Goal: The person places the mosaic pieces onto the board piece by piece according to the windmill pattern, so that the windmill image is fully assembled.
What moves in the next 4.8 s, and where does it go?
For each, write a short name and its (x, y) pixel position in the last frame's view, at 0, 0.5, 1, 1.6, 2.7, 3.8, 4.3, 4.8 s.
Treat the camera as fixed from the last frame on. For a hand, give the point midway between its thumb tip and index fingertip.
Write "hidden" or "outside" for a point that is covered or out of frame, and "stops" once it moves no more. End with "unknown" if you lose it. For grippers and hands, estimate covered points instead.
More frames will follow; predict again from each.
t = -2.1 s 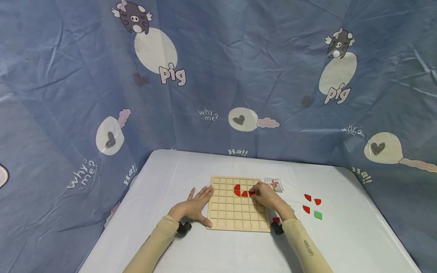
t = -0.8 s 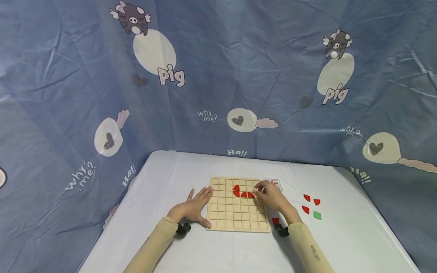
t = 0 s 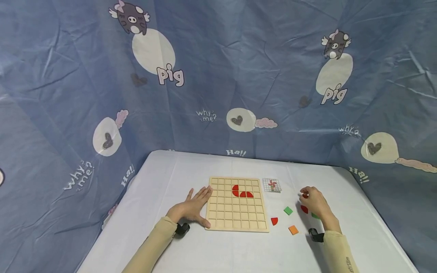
red quarter-circle mosaic piece: (305, 196) (305, 196) (303, 197) (292, 196) (284, 204) (279, 200) stops
right hand: (296, 195) (299, 198) (297, 198) (284, 198) (278, 199) (274, 201) (271, 197) (271, 202)

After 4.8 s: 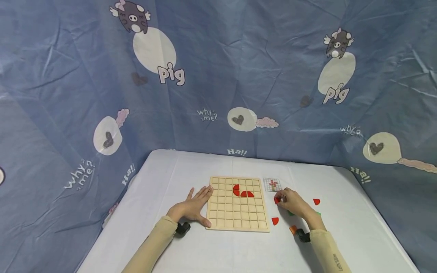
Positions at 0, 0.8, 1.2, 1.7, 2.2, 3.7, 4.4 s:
red quarter-circle mosaic piece: (277, 200) (275, 197) (274, 197) (259, 196) (235, 198) (229, 198) (229, 198)
right hand: (272, 201) (269, 199) (269, 199) (252, 197) (230, 201) (223, 199) (224, 199)

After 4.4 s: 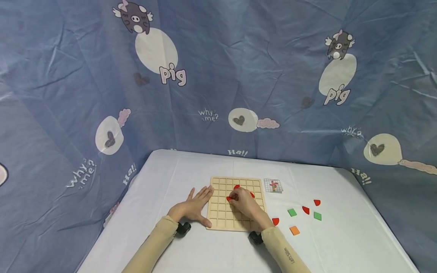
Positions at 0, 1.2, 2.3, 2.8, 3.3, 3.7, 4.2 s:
red quarter-circle mosaic piece: (276, 221) (276, 221) (276, 220) (277, 219) (277, 219) (275, 214) (261, 203)
right hand: (225, 200) (260, 207) (270, 221) (271, 221) (271, 220) (269, 215) (254, 204)

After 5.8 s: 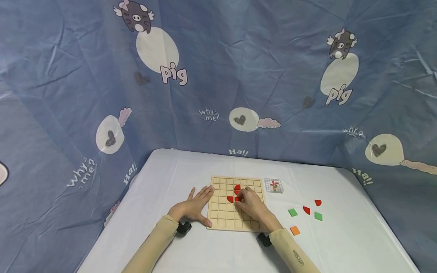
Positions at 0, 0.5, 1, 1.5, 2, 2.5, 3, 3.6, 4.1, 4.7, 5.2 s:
right hand: (231, 200) (231, 200) (231, 200) (235, 199) (259, 195) (288, 201) (305, 211) (304, 212) (301, 209) stops

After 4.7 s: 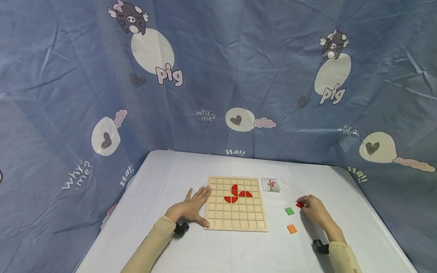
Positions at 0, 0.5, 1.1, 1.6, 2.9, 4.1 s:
red quarter-circle mosaic piece: (300, 205) (300, 204) (300, 203) (301, 203) (300, 203) (252, 198)
right hand: (296, 206) (296, 205) (295, 204) (295, 205) (295, 205) (246, 198)

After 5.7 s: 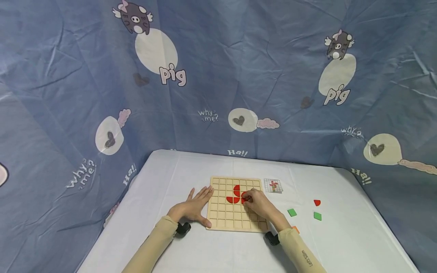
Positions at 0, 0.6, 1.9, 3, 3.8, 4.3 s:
red quarter-circle mosaic piece: (317, 202) (317, 202) (317, 202) (317, 202) (298, 198) (269, 202)
right hand: (239, 201) (240, 199) (315, 198) (312, 203) (292, 199) (262, 203)

